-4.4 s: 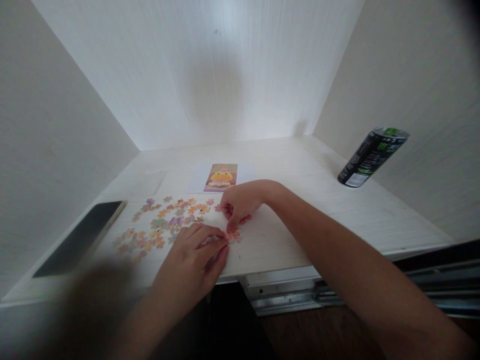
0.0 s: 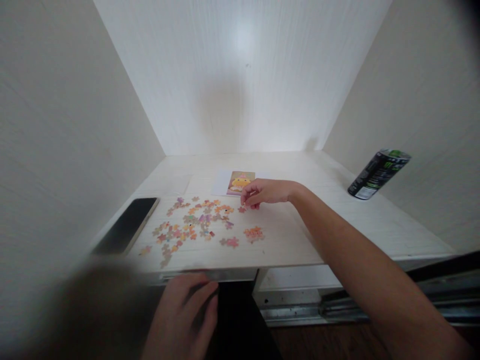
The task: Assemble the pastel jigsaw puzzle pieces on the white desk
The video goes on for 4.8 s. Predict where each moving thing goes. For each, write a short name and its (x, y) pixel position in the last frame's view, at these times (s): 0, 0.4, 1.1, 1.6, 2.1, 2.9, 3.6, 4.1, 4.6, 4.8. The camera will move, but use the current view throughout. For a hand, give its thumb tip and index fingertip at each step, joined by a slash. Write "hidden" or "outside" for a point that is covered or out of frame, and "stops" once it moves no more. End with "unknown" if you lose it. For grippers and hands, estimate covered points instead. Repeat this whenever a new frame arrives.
left hand: (208, 299)/(216, 287) (243, 277)/(245, 251) (230, 272)/(231, 247) (234, 267)/(238, 249) (241, 266)/(244, 244) (124, 341)/(128, 331) (132, 339)/(142, 336) unknown
right hand: (246, 208)/(245, 208) (246, 212)/(246, 212) (239, 224)/(239, 224) (240, 232)/(241, 233) (242, 232)/(243, 235) (234, 194)/(235, 193) (212, 217)/(214, 215) (201, 220)/(201, 219) (209, 210)/(206, 212) (207, 212)/(204, 217)

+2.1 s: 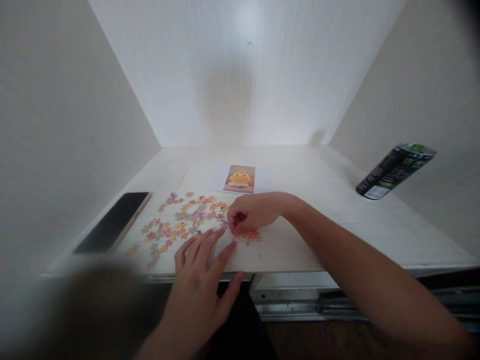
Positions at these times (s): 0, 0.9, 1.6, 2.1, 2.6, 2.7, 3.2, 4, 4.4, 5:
left hand: (234, 272)/(238, 247) (109, 344)/(114, 333) (115, 344)/(128, 340) unknown
right hand: (237, 233)/(237, 236) (229, 190)/(231, 190) (205, 216)/(208, 213) (192, 219)/(193, 217) (202, 208)/(200, 210) (199, 210)/(197, 215) (184, 230)/(178, 231) (203, 201)/(203, 202) (197, 207)/(197, 208) unknown

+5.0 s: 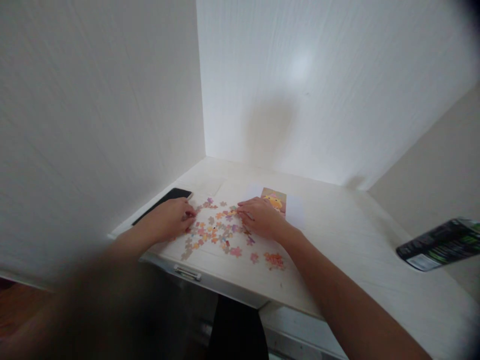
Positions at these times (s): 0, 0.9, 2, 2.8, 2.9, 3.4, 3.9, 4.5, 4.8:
left hand: (194, 218)/(194, 222) (231, 222)/(239, 217) (220, 215)/(222, 215) (214, 209)/(215, 209) (214, 209)/(214, 208) (209, 203)/(210, 204) (199, 195)/(199, 199) (174, 190)/(184, 197) (178, 186)/(182, 186)

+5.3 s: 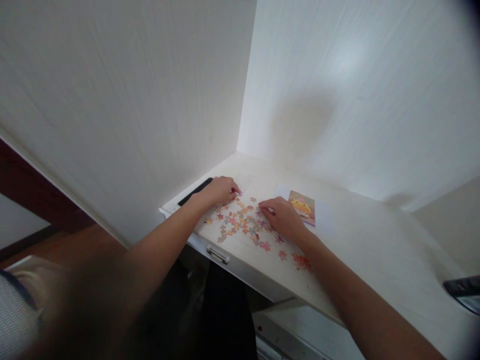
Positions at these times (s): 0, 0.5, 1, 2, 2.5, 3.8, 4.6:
left hand: (236, 195)/(239, 194) (240, 192)/(239, 187) (233, 192)/(237, 196) (245, 224)/(247, 226) (242, 223)/(242, 226) (317, 270)/(322, 263) (308, 278)/(316, 277)
right hand: (264, 209)/(259, 210) (263, 212)/(258, 211) (266, 212)/(259, 210) (317, 194)/(310, 190) (371, 282)/(374, 274) (344, 266)/(330, 259) (326, 267)/(321, 268)

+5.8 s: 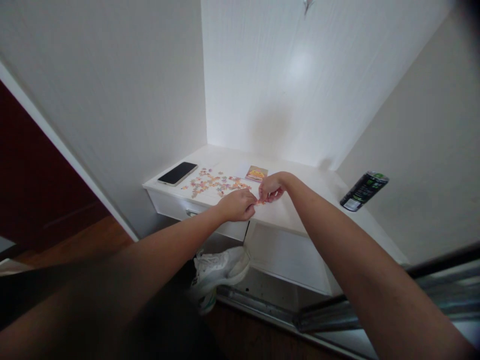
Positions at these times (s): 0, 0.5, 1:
left hand: (251, 208)/(256, 209) (250, 201)/(258, 195) (252, 283)/(254, 278)
right hand: (260, 207)/(262, 201) (268, 187)/(272, 194) (274, 178)/(275, 188)

